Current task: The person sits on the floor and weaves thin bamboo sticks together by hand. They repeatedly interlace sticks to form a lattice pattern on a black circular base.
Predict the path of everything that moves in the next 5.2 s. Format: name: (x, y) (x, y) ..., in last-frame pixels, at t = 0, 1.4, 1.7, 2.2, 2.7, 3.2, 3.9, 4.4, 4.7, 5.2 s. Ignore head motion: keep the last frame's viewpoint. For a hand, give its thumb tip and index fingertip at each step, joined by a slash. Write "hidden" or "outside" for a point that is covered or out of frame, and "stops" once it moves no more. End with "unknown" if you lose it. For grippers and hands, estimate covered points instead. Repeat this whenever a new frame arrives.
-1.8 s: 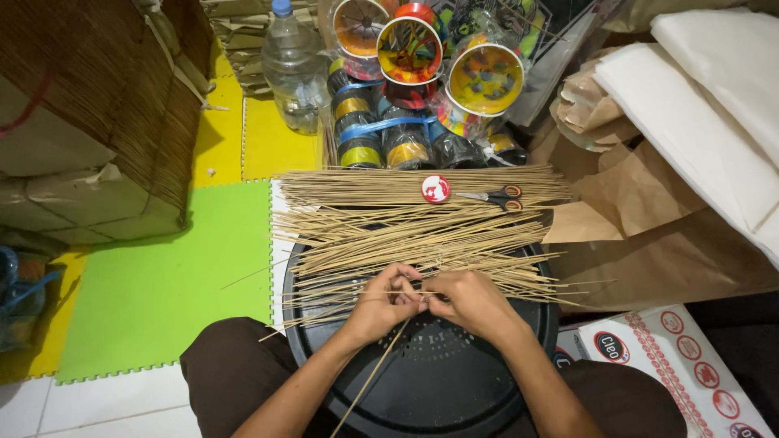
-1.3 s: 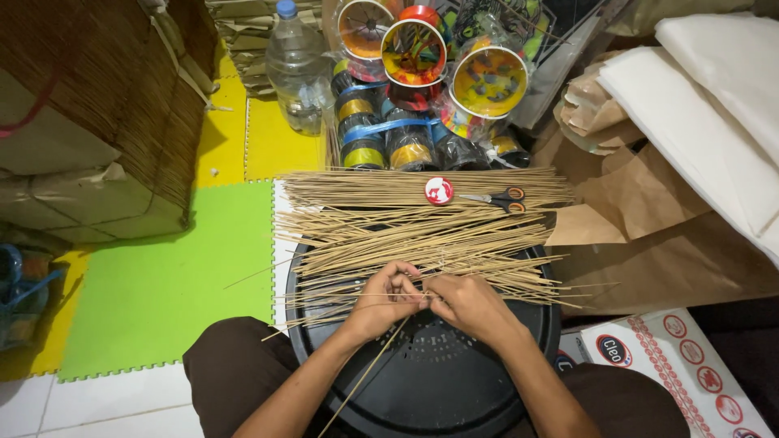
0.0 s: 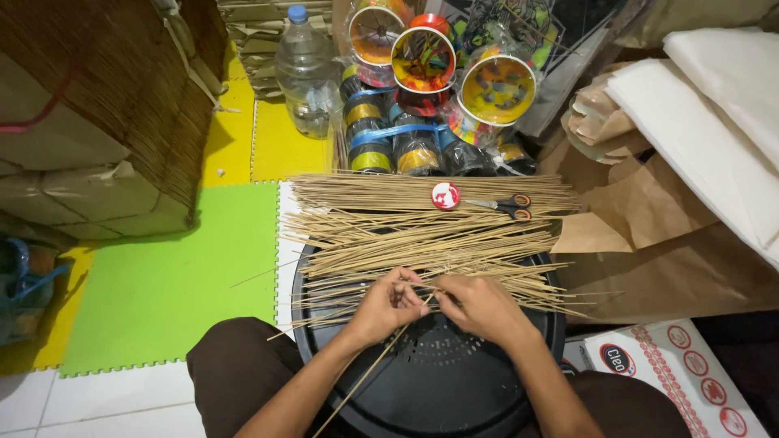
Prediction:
left hand: (427, 314)/(422, 283) (427, 312)/(425, 279) (428, 311)/(426, 278) (428, 314)/(427, 280) (428, 303)/(430, 289) (433, 305)/(426, 310) (435, 308)/(425, 316) (434, 311)/(427, 315) stops

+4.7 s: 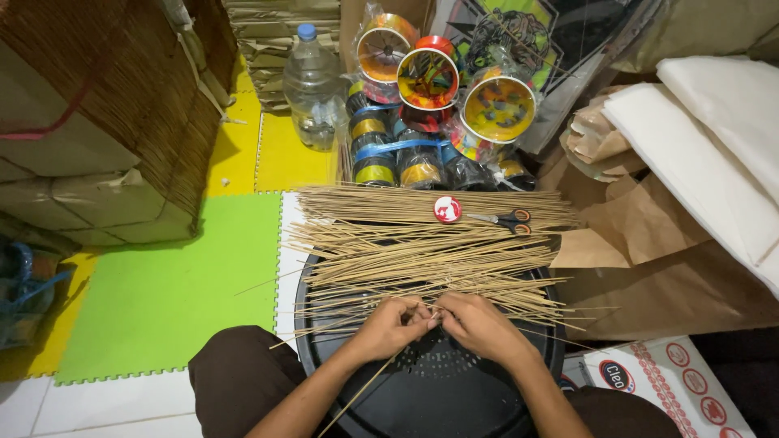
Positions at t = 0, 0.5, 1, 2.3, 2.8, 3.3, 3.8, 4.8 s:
thick bamboo stick: (376, 376) (378, 376) (375, 375) (368, 354) (386, 319) (397, 312) (418, 327) (417, 317)
thin bamboo stick: (436, 309) (436, 309) (437, 306) (403, 283) (393, 301) (418, 308) (435, 306) (433, 283)
left hand: (435, 322)/(428, 326) (437, 326)/(433, 327) (431, 325)/(432, 319) (399, 261)/(402, 263) (380, 228)/(382, 229) (382, 224)/(381, 227) (417, 253)/(411, 255) (318, 213)/(316, 226)
right hand: (446, 314)/(445, 321) (437, 312)/(437, 318) (443, 305)/(435, 306) (445, 279)/(428, 261) (397, 283)/(388, 263) (416, 311)/(413, 303) (417, 299)/(406, 302) (465, 297)/(458, 313)

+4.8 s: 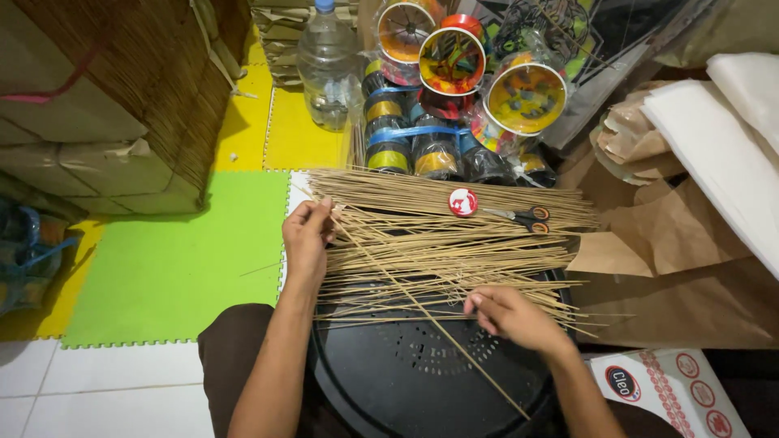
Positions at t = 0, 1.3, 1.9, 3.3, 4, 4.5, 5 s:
thick bamboo stick: (426, 314) (426, 324) (417, 330) stops
thin bamboo stick: (444, 280) (421, 314) (417, 328) stops
left hand: (328, 200)/(326, 212) (380, 228)/(363, 260) (436, 279)/(434, 273) (343, 183)/(353, 185) (330, 184)/(341, 185) (325, 192)/(293, 171) (448, 272)/(442, 202)
right hand: (476, 295)/(467, 312) (425, 326)/(412, 313) (473, 283)/(479, 252) (499, 268)/(494, 264) (588, 235)/(586, 231) (599, 239)/(596, 235) (498, 263)/(490, 257)

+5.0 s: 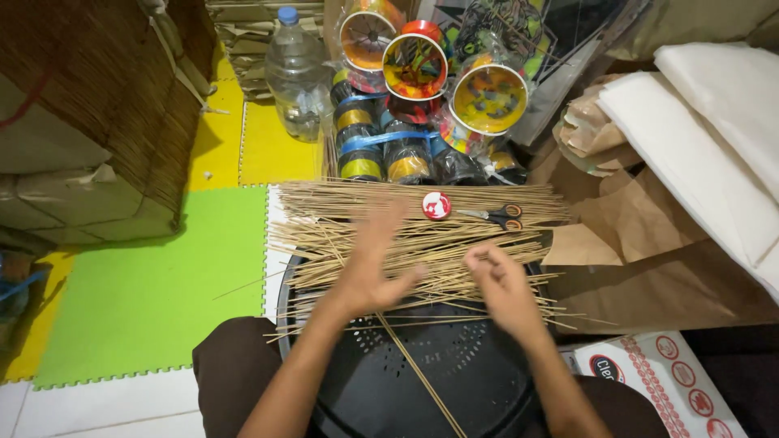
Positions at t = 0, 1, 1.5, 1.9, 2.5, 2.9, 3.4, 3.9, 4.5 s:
left hand: (421, 275)/(410, 206) (437, 282)/(436, 284) (404, 261)/(409, 259) (393, 251)/(398, 252) (369, 229)/(371, 233) (366, 226)/(368, 233) (360, 219)/(362, 225) (372, 230)/(373, 233) (410, 265)/(411, 263)
right hand: (473, 262)/(465, 256) (432, 299)/(419, 274) (485, 257)/(477, 249) (509, 249)/(502, 243) (551, 237)/(542, 233) (548, 235)/(541, 230) (545, 232)/(538, 227) (527, 243)/(527, 233) (451, 271)/(438, 270)

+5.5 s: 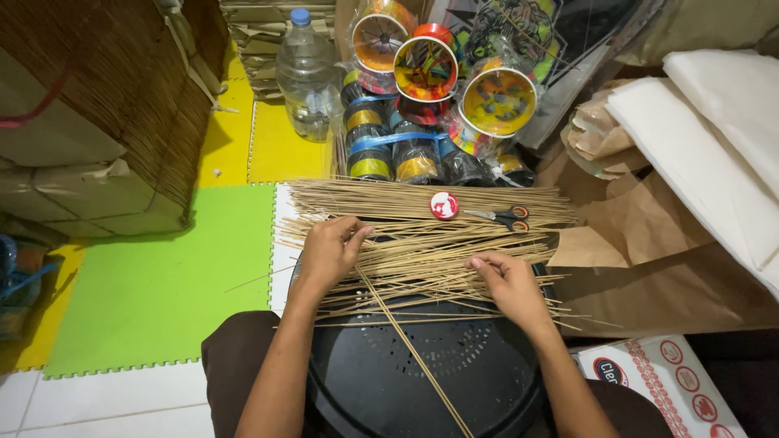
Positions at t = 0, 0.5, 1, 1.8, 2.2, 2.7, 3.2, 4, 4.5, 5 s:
thin bamboo stick: hidden hidden hidden hidden hidden hidden (414, 188) (412, 185) (366, 176) (379, 208)
red and white thread spool: (444, 206) (444, 206) (444, 206) (446, 201) (464, 217) (465, 229) stops
left hand: (369, 232)/(367, 236) (373, 243)/(374, 243) (369, 227)/(367, 208) (445, 225)/(443, 172) (468, 236)/(461, 188) (435, 209)/(434, 205) (416, 202)/(417, 200) (419, 197)/(418, 196) (384, 181)/(384, 180) (388, 209)/(390, 210)
right hand: (475, 260)/(461, 258) (477, 264)/(466, 262) (467, 270)/(458, 269) (460, 273)/(455, 269) (463, 273)/(455, 269) (461, 277)/(455, 274) (458, 278)/(454, 276) (457, 283)/(453, 281) (459, 287)/(453, 283) (457, 268)/(468, 264)

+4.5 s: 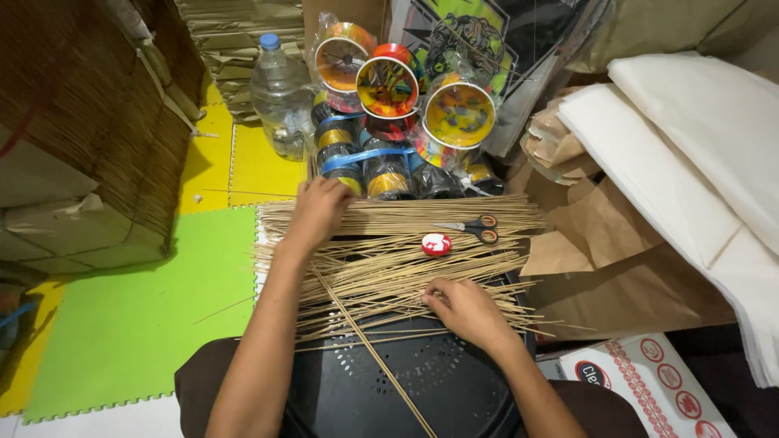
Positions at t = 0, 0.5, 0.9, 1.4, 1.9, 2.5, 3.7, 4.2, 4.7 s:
thick bamboo stick: (366, 344) (366, 344) (366, 344) (366, 344) (370, 346) (399, 345) (382, 347) (380, 347) (376, 347)
thin bamboo stick: (366, 342) (366, 342) (366, 342) (366, 342) (367, 340) (393, 332) (409, 323) (389, 333) (388, 332)
thin bamboo stick: (335, 198) (345, 230) (404, 281) (402, 300) (385, 342) (401, 309) (398, 310) (394, 310) (389, 308)
left hand: (353, 202)/(353, 200) (355, 231)/(356, 231) (404, 284)/(401, 283) (363, 271)/(363, 259) (349, 274)/(348, 262) (382, 296)/(388, 293) (382, 313)/(384, 304) (382, 314)/(384, 304) (384, 304)/(385, 295)
right hand: (430, 304)/(425, 300) (426, 285)/(437, 279) (415, 291)/(408, 281) (398, 307)/(395, 305) (364, 335)/(374, 346) (392, 304)/(390, 308) (411, 280)/(405, 279) (404, 297)/(398, 279) (419, 282)/(422, 249)

